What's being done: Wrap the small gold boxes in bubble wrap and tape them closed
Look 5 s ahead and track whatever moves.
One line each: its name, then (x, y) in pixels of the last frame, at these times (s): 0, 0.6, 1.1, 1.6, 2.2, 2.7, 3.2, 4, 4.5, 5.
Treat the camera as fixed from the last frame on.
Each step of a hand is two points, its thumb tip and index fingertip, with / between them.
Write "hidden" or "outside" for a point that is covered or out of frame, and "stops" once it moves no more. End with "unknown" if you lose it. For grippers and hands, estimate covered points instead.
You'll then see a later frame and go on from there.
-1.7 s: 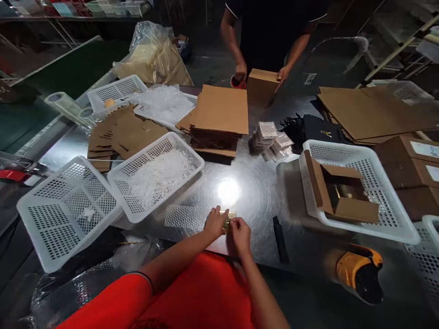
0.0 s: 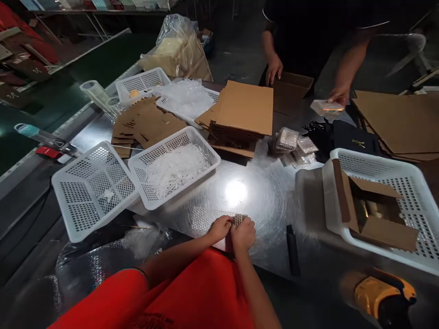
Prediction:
small gold box: (237, 222) (234, 222) (236, 221) (222, 216) (212, 217) (208, 217) (229, 219) (225, 222) (227, 222) (223, 224)
short bubble wrap strip: (209, 220) (208, 220) (208, 217) (210, 217) (209, 215) (208, 217) (229, 219) (225, 222) (227, 222) (223, 224)
orange tape dispenser: (384, 300) (384, 300) (384, 300) (384, 300) (384, 300) (384, 300) (384, 300) (384, 300) (311, 272) (235, 243)
right hand: (237, 222)/(242, 221) (231, 224)/(235, 224) (233, 224)/(243, 224) (219, 218)/(228, 213) (206, 214)/(212, 210) (208, 217)/(211, 214) unknown

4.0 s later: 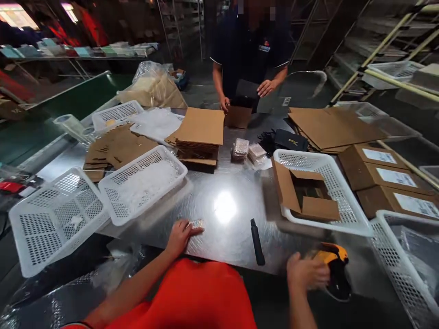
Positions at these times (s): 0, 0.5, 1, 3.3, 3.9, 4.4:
small gold box: (196, 226) (197, 225) (193, 228) (198, 217) (191, 198) hidden
short bubble wrap strip: (196, 226) (197, 225) (193, 228) (198, 217) (191, 198) hidden
orange tape dispenser: (332, 269) (268, 254) (201, 238) (196, 251) (196, 202) (195, 195)
left hand: (189, 231)/(194, 228) (195, 229)/(195, 232) (190, 228)/(193, 232) (191, 229)/(195, 211) (189, 195)/(191, 192) (193, 204)/(195, 193)

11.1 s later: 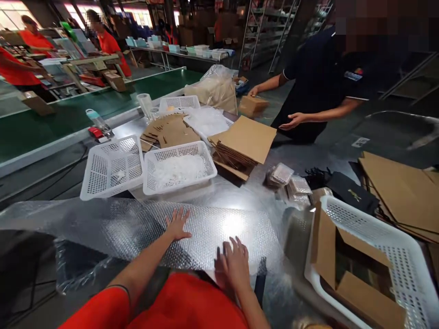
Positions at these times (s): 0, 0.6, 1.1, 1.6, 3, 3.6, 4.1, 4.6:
black utility knife: (260, 283) (259, 285) (261, 260) (232, 228) (192, 220) (240, 216) (295, 212) (274, 232)
long bubble wrap sheet: (154, 231) (161, 223) (158, 229) (172, 228) (173, 228) (165, 228) (161, 229) (157, 229)
left hand: (189, 236)/(188, 211) (187, 233)/(180, 214) (208, 243)/(204, 222) (181, 228)/(177, 210) (178, 231)/(180, 208) (175, 231)/(177, 210) stops
right hand: (227, 254)/(226, 243) (259, 283)/(268, 287) (261, 272)/(261, 267) (233, 232)/(233, 236) (196, 221)/(201, 222) (245, 218)/(249, 218) (303, 215)/(303, 217) (273, 237)/(271, 245)

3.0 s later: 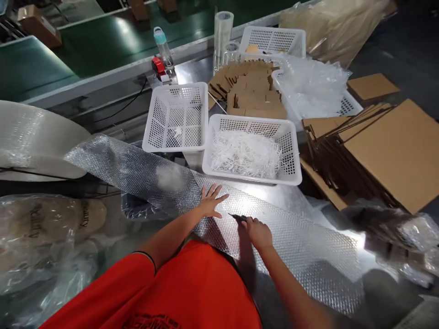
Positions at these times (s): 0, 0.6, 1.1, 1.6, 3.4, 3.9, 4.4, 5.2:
black utility knife: (242, 220) (302, 247) (396, 290) (351, 301) hidden outside stops
long bubble wrap sheet: (216, 212) (208, 209) (204, 207) (201, 206) hidden (218, 217) (202, 213) (203, 208)
small gold box: hidden hidden hidden hidden hidden outside (306, 293) (295, 268)
right hand: (244, 222)/(247, 222) (307, 250)/(310, 251) (409, 300)/(405, 301) (344, 301)/(331, 301) outside outside (308, 282)/(306, 276) (290, 269)/(309, 272)

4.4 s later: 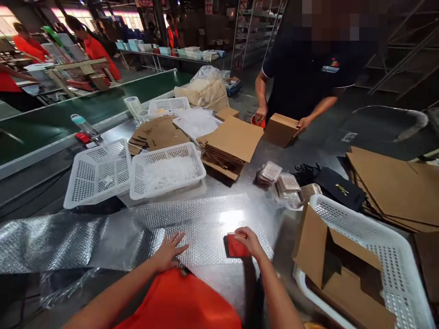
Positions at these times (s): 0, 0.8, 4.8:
small gold box: (237, 245) (232, 235) (217, 230)
right hand: (234, 235)/(234, 234) (228, 238)/(242, 232) (215, 235)/(222, 233)

